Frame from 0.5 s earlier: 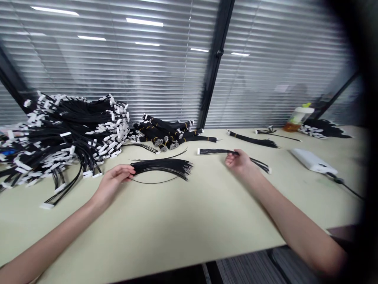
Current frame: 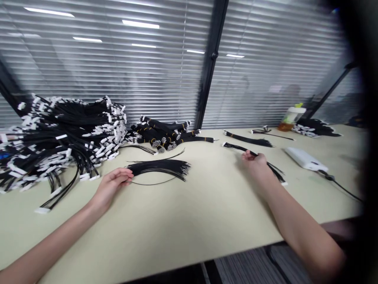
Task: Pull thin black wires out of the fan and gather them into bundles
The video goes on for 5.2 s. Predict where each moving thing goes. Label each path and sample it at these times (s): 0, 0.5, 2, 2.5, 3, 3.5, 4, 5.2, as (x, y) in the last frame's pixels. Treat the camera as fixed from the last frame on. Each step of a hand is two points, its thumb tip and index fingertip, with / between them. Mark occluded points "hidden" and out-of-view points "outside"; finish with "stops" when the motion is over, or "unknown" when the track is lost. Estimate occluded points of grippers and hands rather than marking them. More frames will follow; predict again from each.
black wire harness with white connectors: (255, 155) (257, 165) stops
black wire harness with white connectors: hidden hidden hidden (84, 156) (84, 157) (83, 158) (104, 207) (123, 181)
left hand: (130, 175)/(132, 172) (131, 176)/(132, 173) (96, 168)/(82, 162) (101, 169)/(90, 162) unknown
right hand: (259, 149)/(252, 149) (243, 148)/(240, 145) (189, 176)/(185, 178) (189, 176)/(185, 178) (185, 177)/(180, 179) (186, 176)/(181, 178) (186, 175)/(183, 177) (162, 191)/(164, 192)

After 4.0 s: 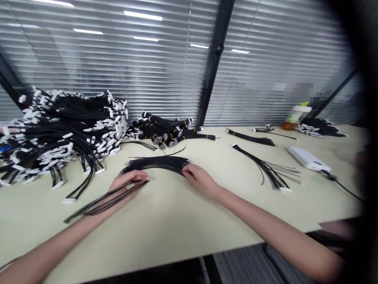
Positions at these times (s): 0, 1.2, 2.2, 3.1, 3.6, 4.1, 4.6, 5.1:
black wire harness with white connectors: (106, 201) (125, 176) (130, 170) (129, 165) (128, 170) (135, 177) (137, 169) (140, 171)
left hand: (146, 181)/(147, 177) (162, 195)/(156, 199) (159, 186)/(159, 184) (138, 167)/(142, 161) (136, 166)/(135, 176) (140, 179)/(142, 173) (133, 172)/(130, 168) (156, 207)/(163, 185)
right hand: (187, 171)/(184, 173) (163, 187)/(165, 188) (169, 176)/(173, 181) (166, 182)/(169, 185) (167, 183)/(169, 186) (170, 179)/(173, 181) (184, 169)/(187, 172) (173, 176)/(175, 181)

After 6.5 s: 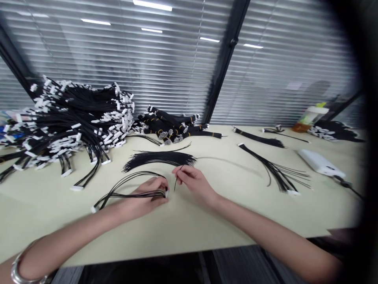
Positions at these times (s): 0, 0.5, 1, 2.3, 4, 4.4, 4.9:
thin black wire: (219, 159) (220, 186) (215, 199) (209, 210) (196, 168) (196, 168) (193, 166)
left hand: (164, 198)/(167, 189) (166, 198)/(166, 188) (165, 198)/(164, 189) (165, 197)/(162, 191) (164, 198)/(170, 197) (163, 199)/(170, 191) (164, 198)/(169, 188)
right hand: (180, 171)/(175, 173) (176, 179)/(169, 183) (174, 182)/(170, 186) (169, 188)/(171, 194) (191, 145)/(191, 143) (190, 141)/(192, 140) (193, 140)/(189, 141)

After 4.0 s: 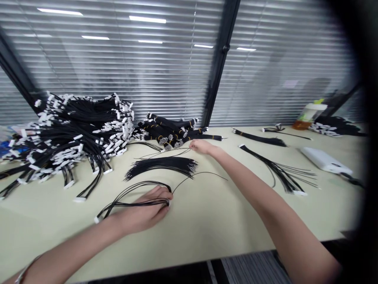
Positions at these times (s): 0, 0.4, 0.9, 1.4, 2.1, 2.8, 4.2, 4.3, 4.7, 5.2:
thin black wire: (198, 173) (197, 173) (195, 171) (198, 176) (183, 168) (191, 166) (183, 170) stops
thin black wire: (168, 155) (169, 154) (171, 156) (178, 171) (192, 175) (184, 172) (168, 157) (171, 156) (195, 162) (179, 160)
left hand: (167, 206)/(173, 204) (166, 207)/(173, 198) (167, 206)/(172, 195) (167, 206)/(171, 193) (167, 206)/(169, 194) (167, 206)/(170, 195) (168, 207)/(171, 206) stops
right hand: (192, 150)/(192, 148) (191, 146)/(192, 144) (193, 145)/(189, 147) (174, 190)/(173, 192) (173, 194)/(170, 196) (176, 181)/(172, 179) (188, 145)/(184, 147) (184, 150)/(181, 151) (174, 189)/(175, 191) (175, 193)/(173, 195)

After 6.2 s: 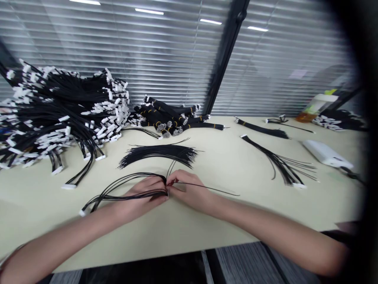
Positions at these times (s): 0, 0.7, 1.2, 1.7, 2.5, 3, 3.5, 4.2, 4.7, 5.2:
thin black wire: (178, 159) (177, 158) hidden hidden (180, 160) (185, 160) (190, 160) (187, 165) stops
thin black wire: (204, 186) (204, 194) (205, 196) (205, 195) (205, 197) (207, 178) (193, 161) (207, 184) (205, 182) (208, 184)
thin black wire: hidden hidden hidden hidden hidden hidden hidden (163, 144) (162, 141) (182, 131)
right hand: (170, 187)/(168, 187) (171, 187)/(168, 188) (171, 187)/(169, 189) (172, 187)/(170, 186) (172, 187)/(170, 189) (174, 173)/(171, 177) (223, 127)/(216, 140) (188, 140)/(184, 138) (185, 134)/(182, 136) (180, 139)/(179, 143)

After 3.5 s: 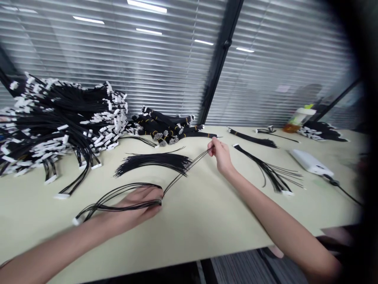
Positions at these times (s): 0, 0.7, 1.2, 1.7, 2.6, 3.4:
thin black wire: (185, 169) (182, 174) (181, 173) (180, 172) (177, 171) (177, 171)
thin black wire: (188, 170) (201, 192) (199, 190) (202, 192) (207, 195) (205, 195)
thin black wire: hidden (160, 153) (159, 150) (177, 141) (170, 155) (197, 180)
right hand: (215, 138)/(209, 149) (184, 149)/(180, 147) (181, 143)/(178, 145) (176, 149)/(175, 152) (168, 195)/(167, 198) (166, 196)/(170, 199)

